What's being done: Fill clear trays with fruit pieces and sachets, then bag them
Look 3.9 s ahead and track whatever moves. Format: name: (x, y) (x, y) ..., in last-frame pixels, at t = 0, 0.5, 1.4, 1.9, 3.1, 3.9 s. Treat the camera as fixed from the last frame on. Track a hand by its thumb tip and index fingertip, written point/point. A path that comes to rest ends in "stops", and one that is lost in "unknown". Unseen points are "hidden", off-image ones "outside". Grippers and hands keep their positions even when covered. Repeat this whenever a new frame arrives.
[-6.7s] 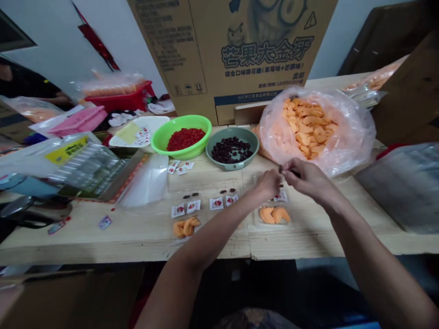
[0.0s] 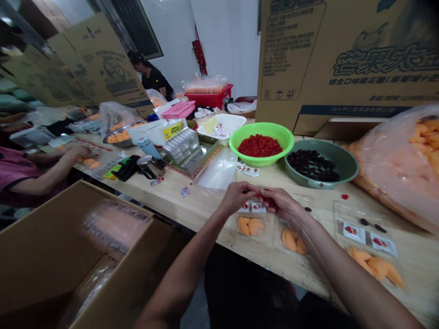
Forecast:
handful of red fruit pieces: (268, 201) (282, 201) (300, 198) (304, 198) (318, 207) (325, 210)
left hand: (253, 191)/(255, 189) (247, 188)/(253, 187) (258, 187)/(264, 190) (286, 187)/(292, 179) (299, 197)/(303, 186) (277, 190)/(279, 191)
right hand: (258, 191)/(260, 194) (269, 191)/(266, 192) (294, 193)/(287, 185) (297, 190)/(291, 186) (310, 203)/(300, 187) (312, 198)/(309, 198)

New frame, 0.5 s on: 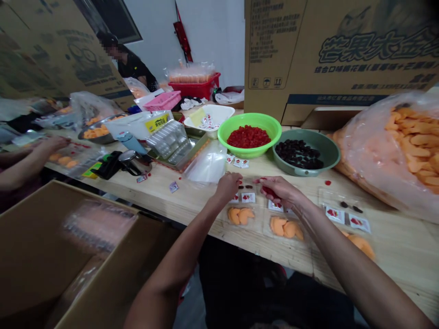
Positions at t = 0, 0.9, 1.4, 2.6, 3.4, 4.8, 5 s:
handful of red fruit pieces: (270, 192) (286, 188) (290, 188) (303, 196) (309, 198) (325, 196) (318, 202)
left hand: (237, 182)/(243, 180) (248, 180)/(253, 182) (273, 179)/(279, 171) (285, 187)/(289, 176) (266, 182)/(268, 183) (278, 184)/(283, 187) (284, 183)/(289, 186)
right hand: (257, 183)/(255, 184) (281, 184)/(274, 176) (283, 181)/(278, 177) (296, 192)/(286, 178) (297, 188)/(295, 188) (314, 188)/(307, 183) (305, 192)/(300, 190)

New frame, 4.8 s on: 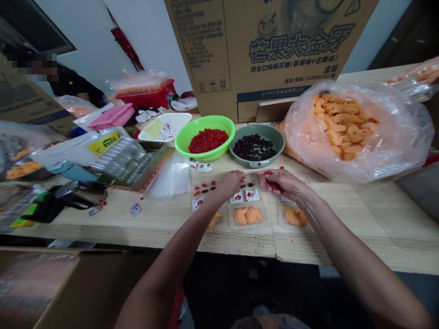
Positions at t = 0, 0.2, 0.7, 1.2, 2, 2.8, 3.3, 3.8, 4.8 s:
handful of red fruit pieces: (273, 185) (269, 192) (280, 187) (289, 188) (327, 184) (325, 184) hidden hidden hidden
left hand: (239, 182)/(245, 184) (243, 181)/(248, 182) (248, 176)/(250, 174) (267, 176)/(270, 172) (284, 182)/(288, 185) (284, 174)/(291, 175) unknown
right hand: (264, 179)/(259, 176) (257, 185)/(254, 184) (269, 181)/(265, 178) (282, 183)/(275, 174) (320, 180)/(313, 170) (318, 177)/(310, 171) (300, 202)/(296, 192) (309, 181)/(306, 174) (315, 187)/(302, 178)

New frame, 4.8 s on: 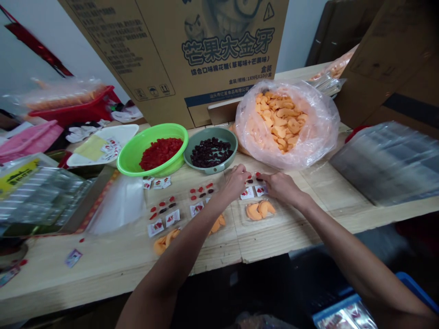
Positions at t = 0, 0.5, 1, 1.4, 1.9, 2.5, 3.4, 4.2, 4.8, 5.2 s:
left hand: (240, 180)/(249, 181) (236, 189)/(247, 184) (104, 272)/(111, 259) (120, 273)/(126, 261) (148, 251)/(157, 237) (157, 261)/(160, 248) (163, 255)/(157, 248) (185, 255)/(175, 228) (123, 226)/(121, 224) (126, 226)/(128, 226)
right hand: (269, 183)/(259, 177) (262, 175)/(257, 173) unknown

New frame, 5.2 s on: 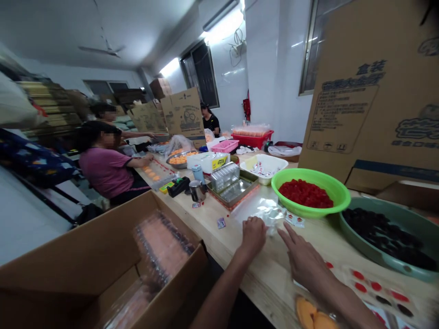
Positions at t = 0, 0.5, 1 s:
left hand: (264, 226)/(263, 226) (259, 236)/(262, 239) (260, 229)/(261, 232)
right hand: (294, 256)/(279, 233) (280, 235)/(274, 238) (278, 232)/(273, 219)

